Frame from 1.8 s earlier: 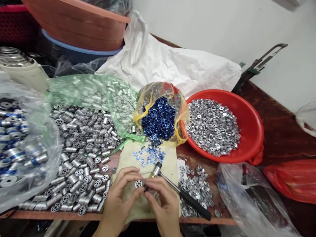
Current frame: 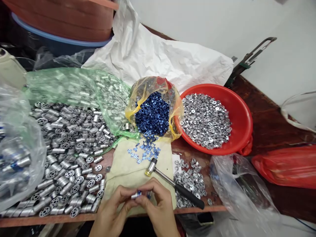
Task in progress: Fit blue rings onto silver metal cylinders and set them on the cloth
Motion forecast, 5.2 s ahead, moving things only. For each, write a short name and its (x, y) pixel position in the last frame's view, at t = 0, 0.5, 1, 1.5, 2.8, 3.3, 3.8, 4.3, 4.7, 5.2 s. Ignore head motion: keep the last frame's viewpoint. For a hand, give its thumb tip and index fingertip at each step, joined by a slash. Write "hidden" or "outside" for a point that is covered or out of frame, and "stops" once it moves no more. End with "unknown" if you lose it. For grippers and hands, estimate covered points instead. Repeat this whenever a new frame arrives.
silver metal cylinder: (135, 196) (131, 184) (133, 180) (137, 186) (142, 195) (142, 188) (140, 189) (141, 190) (140, 191) (138, 183)
blue ring: (139, 194) (133, 184) (133, 180) (136, 187) hidden hidden hidden hidden hidden hidden
left hand: (134, 197)/(135, 196) (131, 183)/(130, 181) (132, 180)/(131, 179) (136, 185)/(135, 187) (142, 194)/(141, 194) (143, 191)/(145, 183) (142, 192)/(143, 185) (140, 194)/(144, 187) (140, 195)/(143, 191) (139, 188)/(140, 182)
right hand: (135, 196)/(137, 194) (188, 163)/(186, 162) (147, 185)/(141, 176) (143, 185)/(142, 183) (150, 192)/(151, 178) (154, 181)/(151, 174) (148, 185)/(143, 179) (150, 188)/(142, 180) (148, 196)/(141, 183) (147, 172)/(150, 160)

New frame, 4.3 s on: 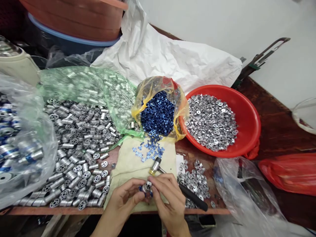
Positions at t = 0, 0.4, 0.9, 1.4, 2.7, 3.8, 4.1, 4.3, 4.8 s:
silver metal cylinder: (146, 188) (145, 189) (141, 181) stops
silver metal cylinder: hidden hidden hidden hidden (139, 183) (142, 185) (142, 186) (142, 187) (147, 198)
left hand: (145, 192)/(149, 186) (146, 192)/(148, 188) (143, 186)/(144, 180) (112, 140)/(112, 136) (143, 184)/(139, 181) (140, 182)/(140, 183) (141, 185)/(141, 183) (142, 186)/(141, 184) (142, 196)/(148, 188)
right hand: (155, 187)/(148, 178) (152, 194)/(147, 181) (152, 171)/(155, 159) (158, 145)/(157, 146) (141, 187)/(138, 181) (156, 182)/(153, 173) (151, 187)/(147, 183) (150, 187)/(147, 183) (143, 206)/(145, 199)

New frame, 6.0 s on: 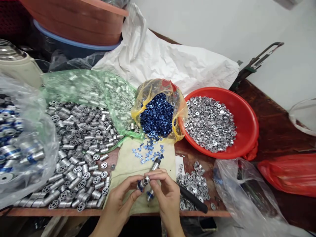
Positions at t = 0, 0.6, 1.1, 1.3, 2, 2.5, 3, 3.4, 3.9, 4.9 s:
silver metal cylinder: (142, 184) (143, 183) (160, 185) (160, 184) (159, 182) stops
silver metal cylinder: hidden hidden hidden hidden (123, 165) (139, 185) (145, 194) (140, 188) (142, 182) (145, 197)
blue ring: hidden hidden hidden hidden (155, 164) (144, 186) (149, 194) (142, 189) (142, 182) hidden
left hand: (140, 189)/(144, 179) (143, 190)/(144, 182) (109, 161)/(108, 158) (107, 154)/(107, 154) (121, 166)/(123, 161) (142, 186)/(137, 183) (140, 195)/(148, 193) (138, 189)/(137, 188) (141, 183)/(139, 182) (141, 191)/(144, 190)
right hand: (152, 180)/(150, 181) (147, 193)/(145, 174) (159, 190)/(164, 176) (158, 174)/(159, 163) (157, 165)/(154, 157) (146, 188)/(143, 182) (148, 196)/(146, 192) (188, 179)/(185, 177) (154, 186)/(151, 180) (149, 199)/(144, 190)

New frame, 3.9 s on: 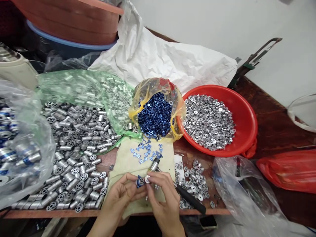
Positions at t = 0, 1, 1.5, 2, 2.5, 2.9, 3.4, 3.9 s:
silver metal cylinder: (140, 182) (143, 197) (143, 200) (139, 188) (137, 188) (139, 189) (139, 189) (134, 181)
left hand: (138, 183)/(137, 182) (138, 191)/(142, 189) (148, 203)/(143, 206) (141, 190)/(141, 184) (139, 188)/(141, 185) (141, 190)/(143, 186) (139, 192)/(142, 186) (135, 186)/(137, 182)
right hand: (152, 186)/(148, 180) (146, 199)/(142, 190) (145, 211)/(140, 205) (180, 168)/(174, 162) (182, 172)/(176, 166) (146, 188)/(145, 188) (146, 191)/(144, 188) (139, 184)/(138, 167)

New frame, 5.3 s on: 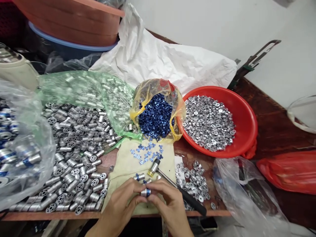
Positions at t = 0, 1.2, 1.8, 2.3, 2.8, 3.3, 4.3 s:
silver metal cylinder: (145, 193) (142, 186) (145, 198) (137, 186) (139, 182) (141, 185) (136, 195)
blue ring: (148, 193) (140, 186) hidden hidden hidden hidden hidden
left hand: (143, 195)/(146, 194) (139, 185)/(138, 185) (139, 194)/(144, 188) (139, 190)/(138, 188) (141, 183)/(141, 182) (141, 188)/(142, 185) (137, 190)/(137, 191)
right hand: (148, 196)/(144, 188) (147, 183)/(145, 179) (143, 201)/(138, 192) (177, 167)/(179, 163) (151, 182)/(147, 179) (146, 182)/(142, 178) (138, 197)/(141, 175)

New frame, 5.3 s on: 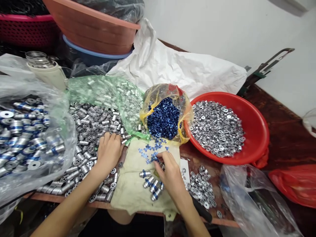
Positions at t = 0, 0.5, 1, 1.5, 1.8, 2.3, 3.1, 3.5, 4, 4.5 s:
silver metal cylinder: hidden (132, 173) (141, 182) (147, 187) (143, 181) (147, 181) (152, 196) (140, 178) (141, 180) (144, 174)
blue ring: (155, 158) (142, 176) (145, 183) (149, 188) (144, 181) (147, 181) hidden hidden hidden hidden
left hand: (123, 142)/(122, 142) (128, 176)/(129, 174) (140, 183)/(143, 179) (142, 188)/(147, 185) (140, 182)/(141, 179) (141, 182)/(144, 180) (144, 188)/(150, 184) (143, 182)/(142, 182) (143, 182)/(143, 179) (143, 174)/(146, 172)
right hand: (158, 160)/(156, 158) (145, 179)/(143, 176) (145, 188)/(145, 183) (172, 184)/(170, 174) (194, 173)/(192, 171) (151, 185)/(150, 178) (150, 197)/(147, 195) (184, 175)/(182, 166) (189, 171)/(185, 166) (159, 181)/(154, 175)

